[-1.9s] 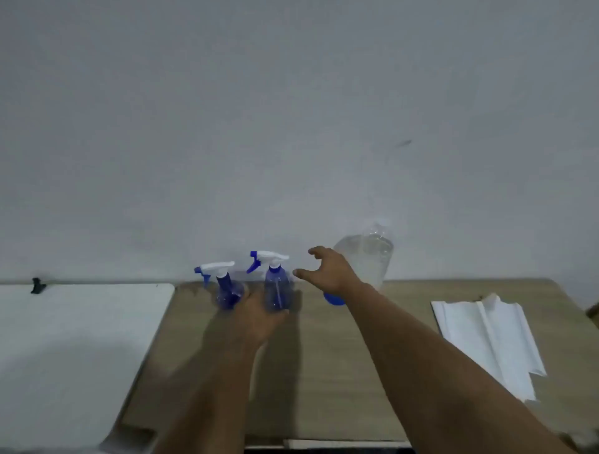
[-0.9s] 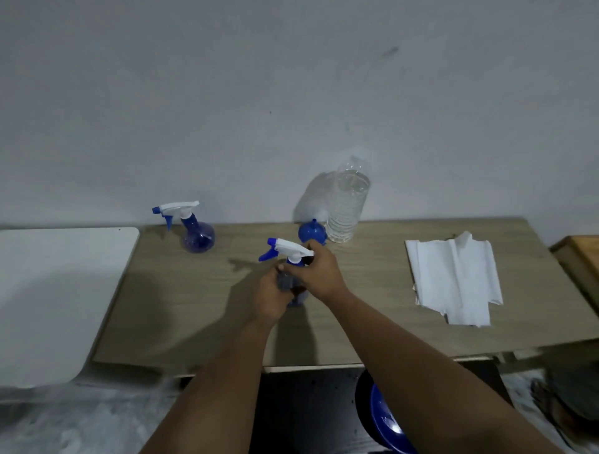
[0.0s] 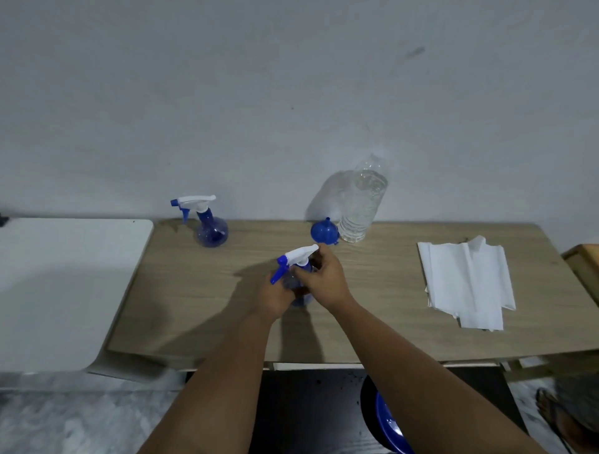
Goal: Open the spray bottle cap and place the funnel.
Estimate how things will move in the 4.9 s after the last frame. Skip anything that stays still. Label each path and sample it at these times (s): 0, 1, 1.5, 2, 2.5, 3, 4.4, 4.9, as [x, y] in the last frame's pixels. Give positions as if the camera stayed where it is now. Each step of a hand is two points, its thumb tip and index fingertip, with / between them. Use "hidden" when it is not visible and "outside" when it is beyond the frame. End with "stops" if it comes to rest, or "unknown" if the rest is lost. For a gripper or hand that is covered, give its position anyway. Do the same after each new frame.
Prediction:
translucent blue spray bottle: [298, 286] [298, 282] [297, 280] [298, 278] [301, 274] [301, 274] [317, 277] [317, 281]
white and blue trigger spray head: [296, 257] [310, 222] [343, 246] [344, 277] [339, 281] stops
blue plastic funnel: [325, 231] [325, 231] [325, 231] [325, 231] [318, 228] [311, 251] [317, 230] [323, 245]
left hand: [291, 291]/[297, 279] [304, 294]/[299, 272] [309, 294]/[298, 270] [306, 291]/[297, 268] [308, 287]/[298, 260] [308, 285]/[300, 259] [322, 292]/[318, 266] [328, 288]/[318, 271]
right hand: [293, 271]/[300, 258] [303, 239]/[304, 240] [346, 262]/[352, 274] [346, 287]/[358, 290] [326, 231]/[326, 215] [316, 258]/[324, 246] [314, 244]/[327, 224] [318, 269]/[329, 233]

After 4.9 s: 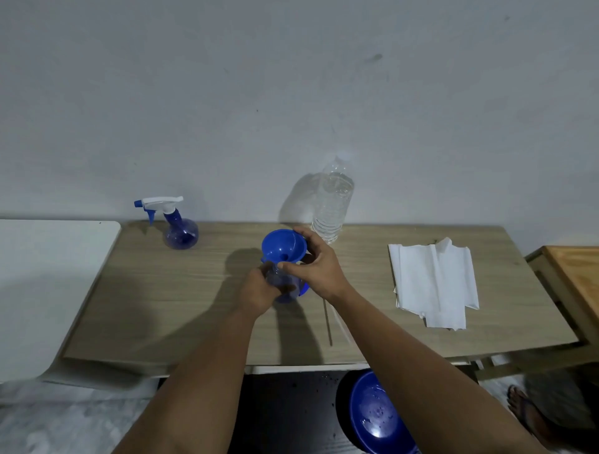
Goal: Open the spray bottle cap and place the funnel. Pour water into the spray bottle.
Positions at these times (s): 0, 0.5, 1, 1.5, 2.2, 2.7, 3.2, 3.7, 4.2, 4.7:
blue plastic funnel: [284, 246] [286, 253] [298, 251] stops
large clear water bottle: [332, 201] [332, 201] [332, 201] [331, 203] [353, 217] [358, 251] stops
small white bottle cap: [342, 159] [342, 159] [342, 159] [342, 159] [384, 179] [382, 204] [383, 205] [382, 204] [384, 204] [437, 216]
left hand: [294, 290]/[285, 272] [298, 292]/[283, 271] [239, 235]/[233, 218] [350, 193]/[323, 164] [389, 209]/[371, 182] [380, 239]/[377, 217] [390, 243]/[372, 214] [393, 242]/[369, 212] [388, 243]/[370, 216] [387, 244]/[364, 211]
right hand: [282, 270]/[294, 234] [279, 276]/[297, 234] [353, 212]/[352, 209] [341, 160]/[351, 145] [378, 183]/[381, 179] [374, 210]/[380, 204] [369, 208]/[378, 206] [371, 211]/[378, 204] [370, 214]/[375, 198] [425, 219]/[428, 206]

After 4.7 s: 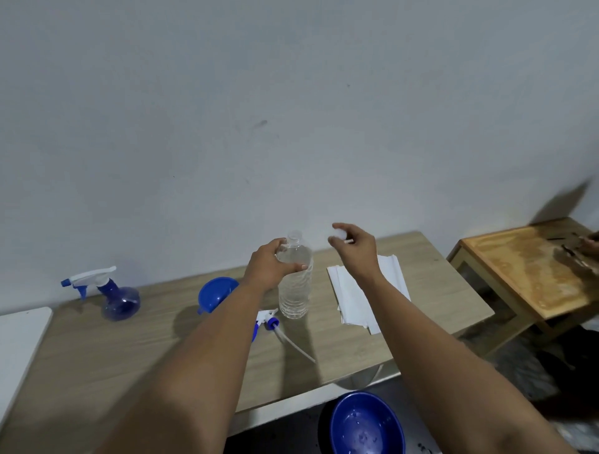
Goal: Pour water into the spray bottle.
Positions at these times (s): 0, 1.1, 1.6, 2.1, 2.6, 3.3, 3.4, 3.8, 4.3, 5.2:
translucent blue spray bottle: [229, 330] [229, 330] [229, 330] [221, 336] [220, 336] [224, 337] [224, 337] [224, 338] [222, 342] [221, 342]
blue plastic funnel: [217, 294] [217, 294] [218, 294] [211, 301] [202, 304] [210, 302] [210, 301] [209, 304] [205, 308] [202, 309]
large clear water bottle: [295, 278] [294, 275] [295, 269] [288, 271] [267, 313] [282, 329] [287, 330] [293, 341] [292, 344] [296, 351]
small white bottle cap: [339, 235] [319, 330] [319, 330] [319, 330] hidden hidden hidden hidden hidden hidden
left hand: [307, 267]/[286, 243] [254, 279]/[220, 237] [244, 312]/[211, 270] [228, 326]/[209, 289] [220, 329]/[206, 293] [232, 316]/[211, 284] [232, 317]/[210, 284] [232, 320]/[211, 287] [231, 324]/[213, 291] [231, 325]/[215, 293]
right hand: [332, 240]/[333, 228] [272, 287]/[303, 251] [279, 266]/[300, 250] [269, 264]/[290, 241] [237, 303]/[266, 269] [255, 319]/[270, 284] [259, 322]/[271, 286] [263, 334]/[270, 300] [257, 338]/[263, 302] [256, 345]/[256, 320]

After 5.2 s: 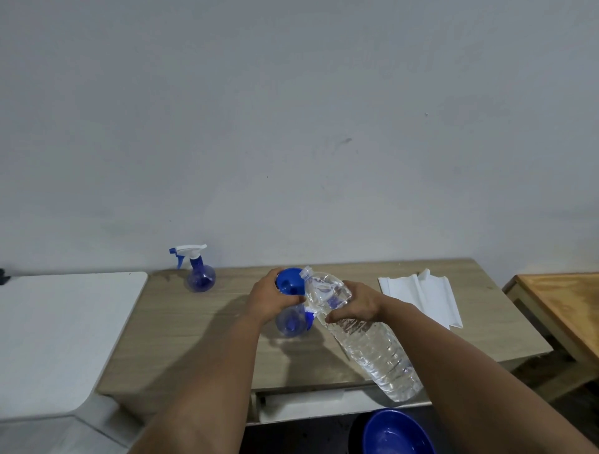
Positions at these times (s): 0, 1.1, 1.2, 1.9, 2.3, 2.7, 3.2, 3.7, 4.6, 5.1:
large clear water bottle: [360, 334] [360, 333] [360, 333] [362, 333] [362, 333] [363, 333] [362, 330] [360, 279] [352, 268] [352, 271]
right hand: [328, 321]/[328, 302] [330, 324]/[331, 308] [331, 324]/[332, 308] [332, 324]/[333, 309] [332, 323]/[335, 309] [332, 324]/[334, 310] [330, 319]/[332, 298] [345, 266]/[360, 249] [339, 261]/[362, 247] [335, 272]/[368, 252]

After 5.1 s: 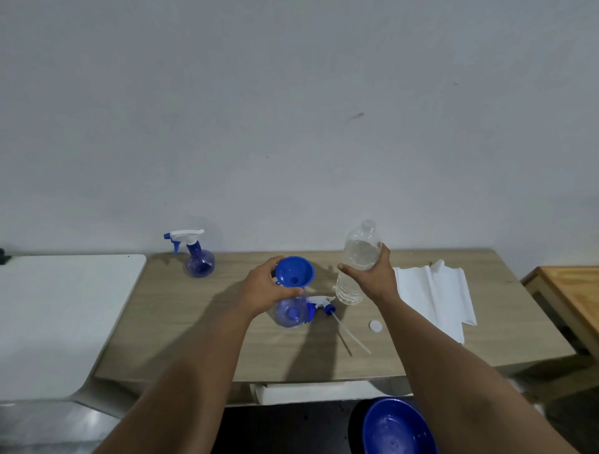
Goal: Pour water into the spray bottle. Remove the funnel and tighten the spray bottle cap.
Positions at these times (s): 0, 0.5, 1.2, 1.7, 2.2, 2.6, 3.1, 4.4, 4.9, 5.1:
translucent blue spray bottle: [290, 310] [288, 311] [290, 312] [289, 307] [292, 301] [290, 299] [284, 296] [285, 307] stops
white and blue trigger spray head: [320, 303] [320, 303] [320, 303] [320, 303] [320, 303] [320, 303] [320, 303] [317, 320] [298, 227] [295, 203]
blue plastic funnel: [294, 272] [290, 276] [291, 276] [283, 269] [295, 234] [300, 251] [297, 262] [301, 274] stops
left hand: [305, 293]/[291, 262] [302, 296]/[291, 265] [300, 297]/[296, 267] [297, 308]/[283, 281] [304, 301]/[298, 283] [295, 305]/[293, 283] [293, 300]/[287, 280] [291, 312]/[290, 290] [297, 311]/[292, 293] [298, 311]/[292, 291]
right hand: [338, 266]/[376, 243] [341, 298]/[363, 287] [283, 271]/[305, 250] [278, 291]/[289, 260] [284, 243]/[307, 227] [289, 271]/[307, 255] [285, 284]/[307, 267] [330, 320]/[334, 313] [304, 238]/[312, 235] [296, 220]/[300, 218]

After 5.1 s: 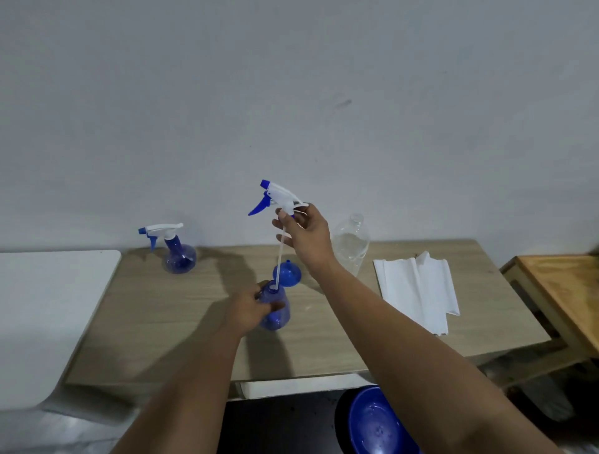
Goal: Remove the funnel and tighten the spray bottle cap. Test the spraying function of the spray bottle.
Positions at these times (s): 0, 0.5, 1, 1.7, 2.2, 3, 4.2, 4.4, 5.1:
translucent blue spray bottle: [273, 307] [273, 308] [273, 310] [276, 313] [275, 312] [275, 314] [258, 333] [260, 390] [305, 447]
white and blue trigger spray head: [280, 197] [266, 211] [272, 271] [275, 273] [272, 274] [275, 274] [257, 272] [252, 329] [264, 375]
left hand: [284, 308]/[278, 288] [284, 307]/[278, 288] [281, 308]/[279, 291] [272, 311]/[281, 290] [277, 310]/[279, 294] [278, 309]/[280, 291] [217, 324]/[199, 282] [211, 345]/[185, 309] [224, 385]/[186, 354]
right hand: [281, 214]/[286, 212] [270, 230]/[276, 222] [271, 288]/[274, 287] [273, 299]/[276, 288] [274, 301]/[277, 285] [272, 297]/[274, 288] [255, 284]/[239, 271] [250, 343]/[232, 332] [263, 392]/[255, 389]

